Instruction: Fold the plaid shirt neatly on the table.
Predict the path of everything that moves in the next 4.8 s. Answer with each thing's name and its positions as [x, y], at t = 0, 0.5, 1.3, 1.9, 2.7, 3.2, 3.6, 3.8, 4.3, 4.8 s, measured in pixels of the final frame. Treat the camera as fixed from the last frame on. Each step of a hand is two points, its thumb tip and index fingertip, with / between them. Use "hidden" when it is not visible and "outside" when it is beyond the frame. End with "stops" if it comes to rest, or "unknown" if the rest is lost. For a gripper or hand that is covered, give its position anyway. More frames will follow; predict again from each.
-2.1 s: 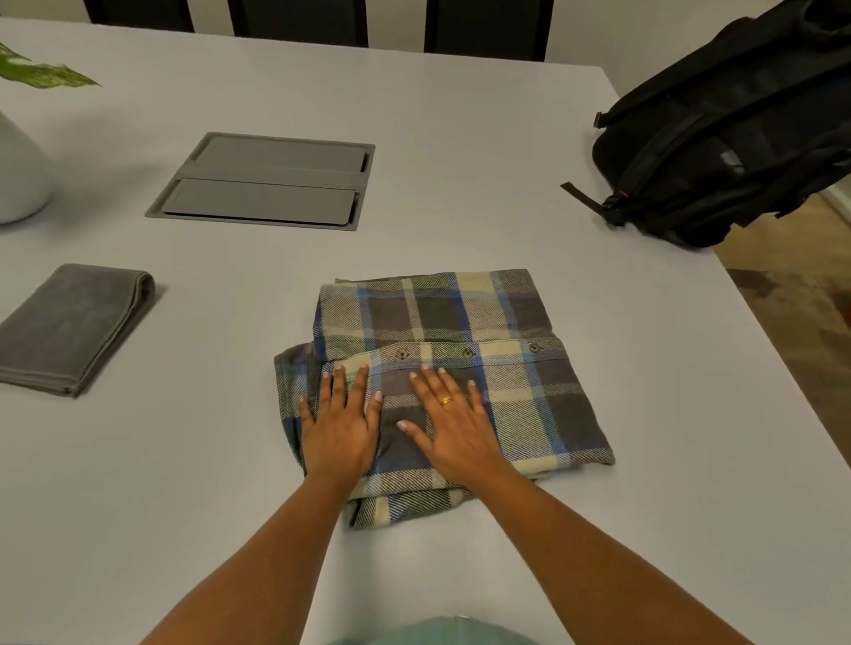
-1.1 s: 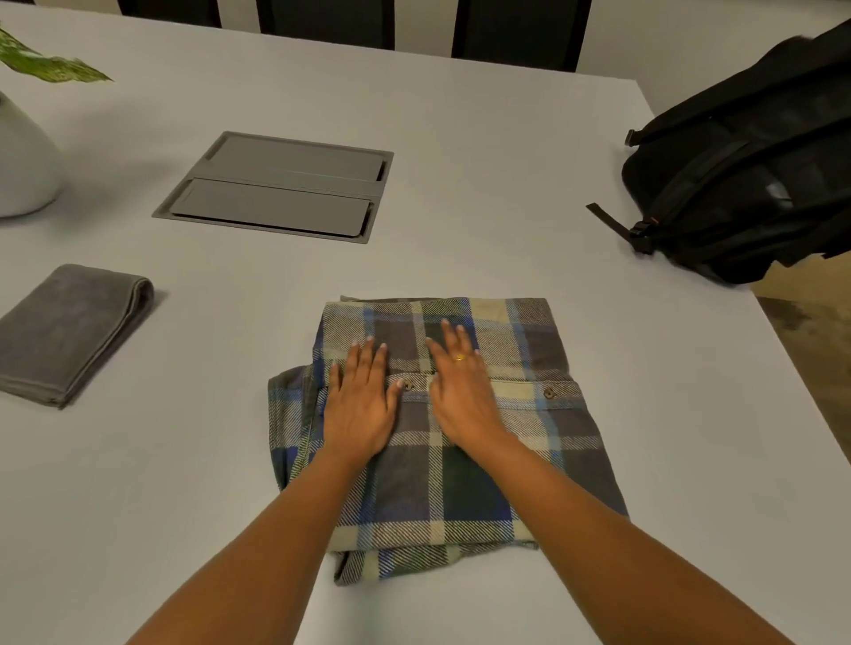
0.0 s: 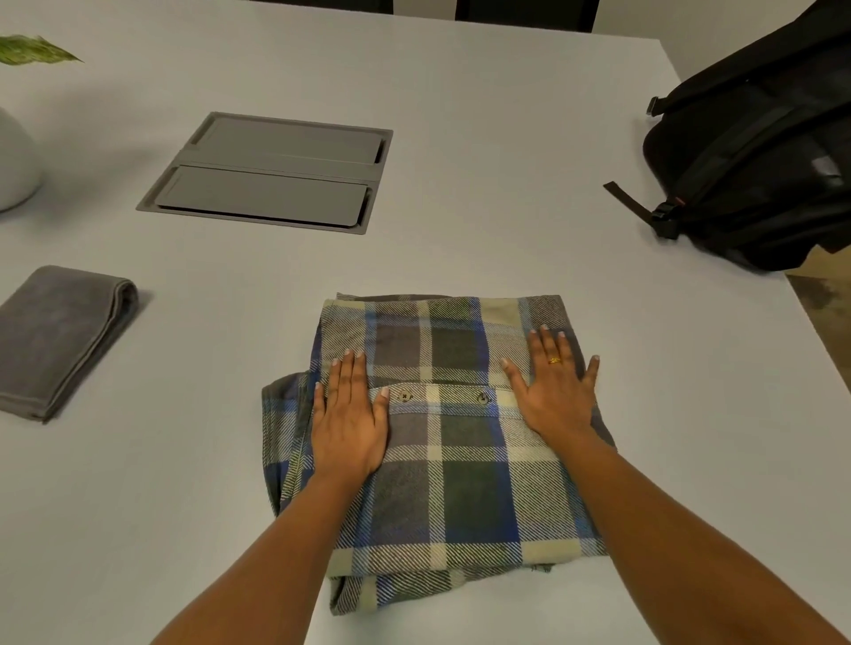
plaid shirt: [441, 442] [457, 440] [440, 443] [445, 440] [333, 462] [362, 443] [376, 425] [379, 423] [340, 422] [364, 421]
left hand: [383, 386]/[353, 346] [379, 352]/[352, 316] [378, 352]/[347, 319] [403, 422]/[366, 368] [227, 417]/[240, 388] [259, 376]/[255, 336] [304, 487]/[287, 383] [303, 487]/[271, 387] [307, 485]/[271, 387] [242, 408]/[236, 372]
right hand: [504, 360]/[533, 327] [388, 346]/[387, 311] [506, 345]/[516, 313] [581, 380]/[592, 368] [274, 439]/[307, 396] [295, 513]/[308, 421] [333, 456]/[352, 384] [371, 410]/[388, 394] [274, 368]/[281, 394] [290, 455]/[296, 412]

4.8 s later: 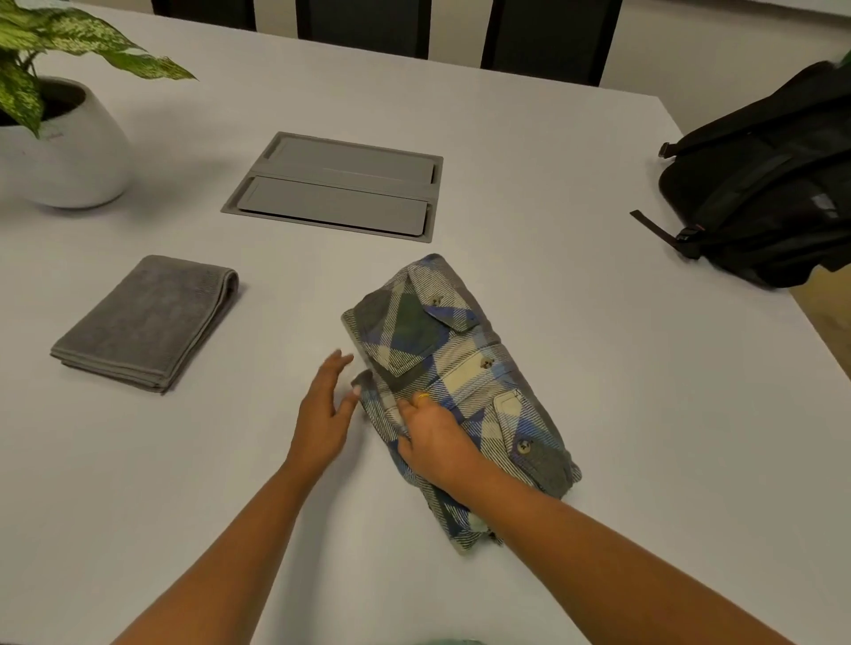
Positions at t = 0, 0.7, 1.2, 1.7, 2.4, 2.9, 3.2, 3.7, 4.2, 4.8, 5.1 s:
plaid shirt: [463, 396] [459, 401] [454, 399] [440, 393] [470, 396] [469, 406] [470, 407] [469, 402] stops
left hand: [362, 379]/[351, 349] [434, 384]/[443, 337] [412, 390]/[431, 351] [464, 335]/[468, 306] [477, 368]/[454, 334] [470, 370]/[454, 337] [464, 380]/[454, 341] [446, 372]/[412, 324] [433, 381]/[403, 327] [429, 377]/[387, 324] [425, 380]/[390, 325]
right hand: [400, 424]/[398, 389] [442, 379]/[436, 364] [424, 406]/[452, 357] [438, 415]/[432, 369] [504, 402]/[475, 370] [486, 363]/[501, 338] [485, 363]/[498, 347] [486, 366]/[509, 338] [496, 383]/[514, 341] [509, 376]/[544, 342] [512, 377]/[551, 344]

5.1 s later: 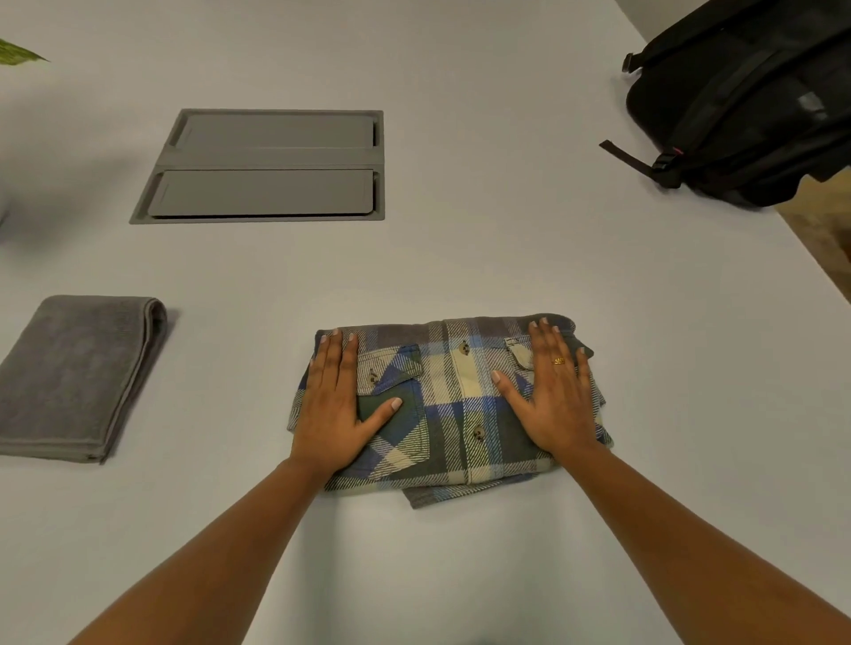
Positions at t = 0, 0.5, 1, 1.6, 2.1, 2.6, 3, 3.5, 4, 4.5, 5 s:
plaid shirt: [449, 403] [450, 403] [450, 404] [458, 403] [456, 383] [455, 329] [454, 328] [450, 331] [454, 373] stops
left hand: [399, 395]/[351, 332] [397, 390]/[347, 335] [396, 393]/[345, 333] [408, 365]/[400, 326] [410, 345]/[404, 306] [421, 403]/[388, 392] [439, 350]/[414, 300] [432, 344]/[408, 306] [438, 395]/[410, 353] [396, 236]/[383, 258] [375, 282]/[376, 281]
right hand: [497, 374]/[534, 321] [504, 368]/[544, 326] [505, 374]/[540, 327] [484, 360]/[481, 322] [488, 336]/[486, 302] [495, 398]/[512, 384] [492, 348]/[500, 339] [482, 345]/[497, 298] [498, 393]/[501, 337] [519, 268]/[514, 271] [448, 292]/[457, 284]

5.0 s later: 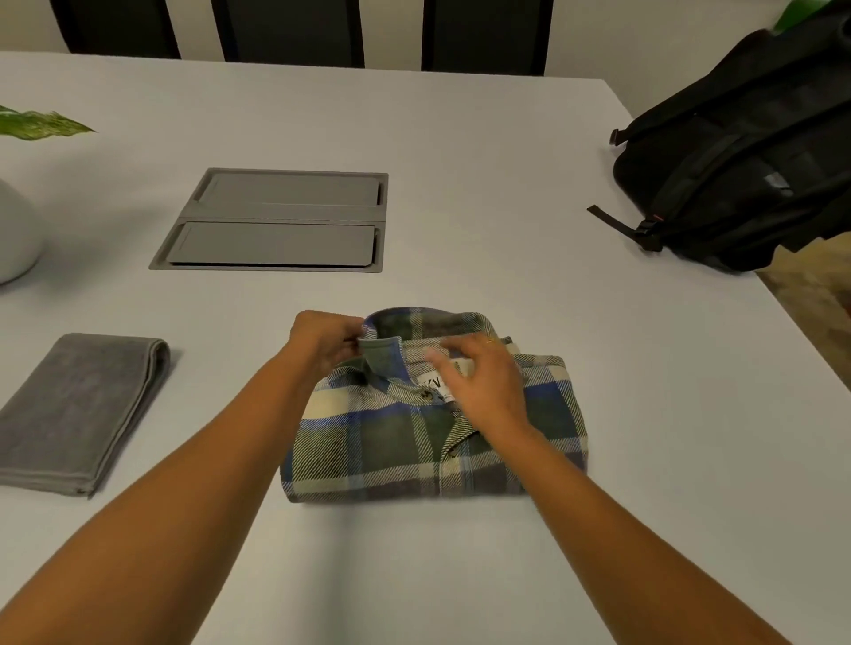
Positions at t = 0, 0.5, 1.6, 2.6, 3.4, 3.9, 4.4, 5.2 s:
plaid shirt: [433, 419] [432, 420] [436, 412] [435, 425] [434, 427] [435, 426] [430, 401] [433, 397]
left hand: [363, 333]/[364, 332] [349, 346]/[360, 342] [383, 311]/[391, 325] [347, 389]/[356, 370] [405, 404]/[365, 363] [310, 386]/[280, 367] [301, 349]/[295, 331] [417, 376]/[392, 333]
right hand: [427, 347]/[438, 339] [380, 402]/[385, 392] [478, 313]/[480, 328] [513, 380]/[512, 374] [478, 387]/[505, 358] [550, 387]/[569, 373] [569, 365]/[568, 361] [460, 364]/[492, 335]

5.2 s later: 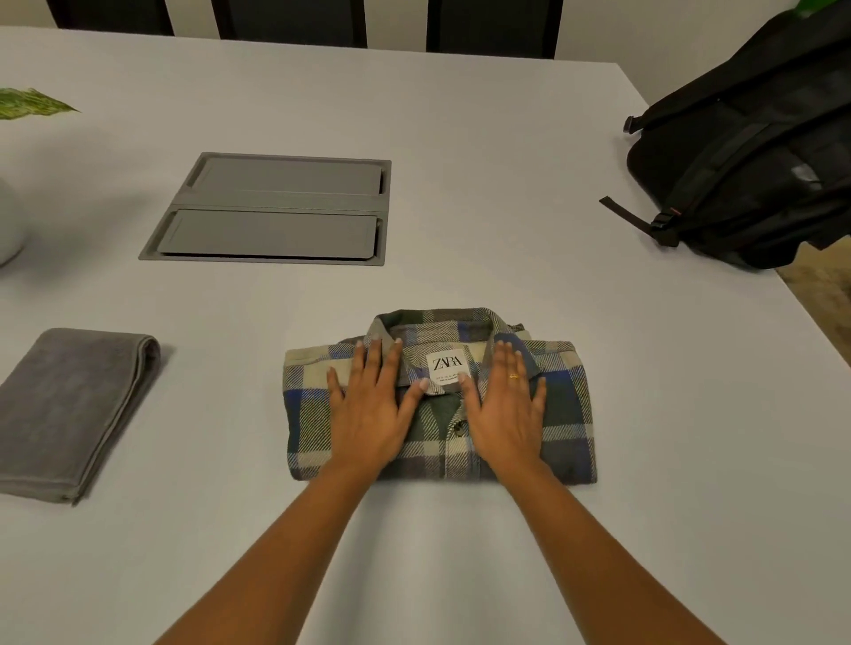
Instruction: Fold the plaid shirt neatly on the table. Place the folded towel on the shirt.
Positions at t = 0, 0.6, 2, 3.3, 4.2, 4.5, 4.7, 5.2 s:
plaid shirt: [440, 404] [432, 417] [414, 454] stops
folded grey towel: [68, 412] [68, 412] [42, 404] [73, 443] [319, 375] [428, 411] [428, 410] [420, 407]
left hand: [422, 381]/[395, 332] [413, 402]/[383, 352] [118, 437]/[84, 391] [47, 461]/[55, 435] [269, 369]/[274, 330] [395, 407]/[394, 375] [420, 406]/[411, 361] [435, 427]/[406, 373]
right hand: [467, 367]/[502, 336] [449, 386]/[486, 345] [180, 435]/[180, 439] [156, 415]/[161, 403] [403, 361]/[408, 352] [511, 404]/[510, 393] [450, 417]/[472, 392] [441, 448]/[452, 371]

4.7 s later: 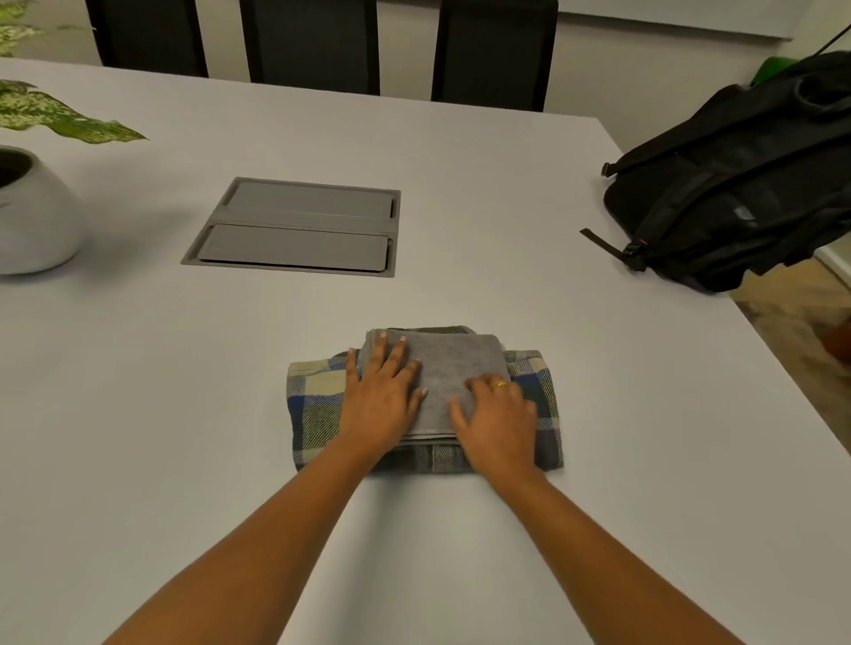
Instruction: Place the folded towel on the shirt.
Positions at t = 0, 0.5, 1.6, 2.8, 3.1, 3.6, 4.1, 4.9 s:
plaid shirt: [425, 439] [426, 420] [376, 415] [103, 441] [103, 427] [93, 388] [85, 375] [70, 373]
folded grey towel: [436, 383] [430, 381] [393, 371] [84, 395] [90, 379] [85, 344] [79, 331] [68, 330]
left hand: [429, 382]/[421, 348] [441, 397]/[416, 360] [405, 384]/[387, 347] [173, 472]/[128, 420] [165, 452]/[122, 395] [151, 409]/[112, 356] [145, 395]/[104, 345] [136, 408]/[85, 340]
right hand: [453, 390]/[470, 375] [446, 412]/[454, 359] [408, 391]/[443, 354] [126, 405]/[136, 358] [138, 392]/[147, 350] [129, 357]/[137, 321] [130, 348]/[144, 318] [131, 368]/[155, 330]

